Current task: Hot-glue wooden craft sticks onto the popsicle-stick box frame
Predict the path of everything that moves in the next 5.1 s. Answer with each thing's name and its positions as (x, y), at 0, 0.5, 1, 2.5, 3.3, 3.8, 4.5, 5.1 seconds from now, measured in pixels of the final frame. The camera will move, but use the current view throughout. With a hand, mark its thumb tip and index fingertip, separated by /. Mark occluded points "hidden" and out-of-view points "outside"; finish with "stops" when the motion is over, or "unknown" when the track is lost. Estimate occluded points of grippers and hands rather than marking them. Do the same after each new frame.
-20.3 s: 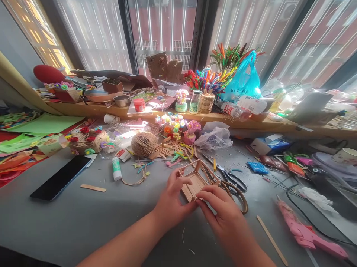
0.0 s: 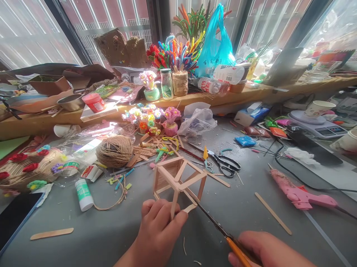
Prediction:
popsicle-stick box frame: (178, 182) (178, 182) (178, 182) (178, 182) (178, 182) (178, 182) (185, 172) (191, 171)
orange-handled scissors: hidden hidden hidden (278, 217) (250, 209) (242, 177) stops
short wooden craft stick: (187, 210) (185, 206) (141, 179) (188, 182) (163, 162) (163, 161) (163, 162) hidden
left hand: (175, 211)/(185, 217) (170, 205)/(179, 213) (162, 195)/(161, 196) (185, 184)/(177, 183) (170, 179)/(166, 174) (171, 179)/(167, 174) (193, 190)/(194, 180) (186, 183)/(187, 185)

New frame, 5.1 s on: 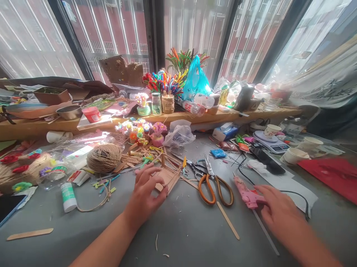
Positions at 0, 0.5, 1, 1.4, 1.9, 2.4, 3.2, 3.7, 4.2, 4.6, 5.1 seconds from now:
popsicle-stick box frame: (167, 174) (165, 174) (174, 180) (175, 183) (176, 184) (181, 189) stops
pink hot glue gun: (249, 197) (251, 196) (231, 197) (203, 198) (203, 195) (208, 198) (207, 195) (207, 197) (207, 196) (205, 196) (205, 194)
left hand: (164, 185)/(164, 187) (162, 188)/(162, 188) (168, 199)/(166, 181) (170, 203)/(166, 183) (170, 203)/(176, 202) stops

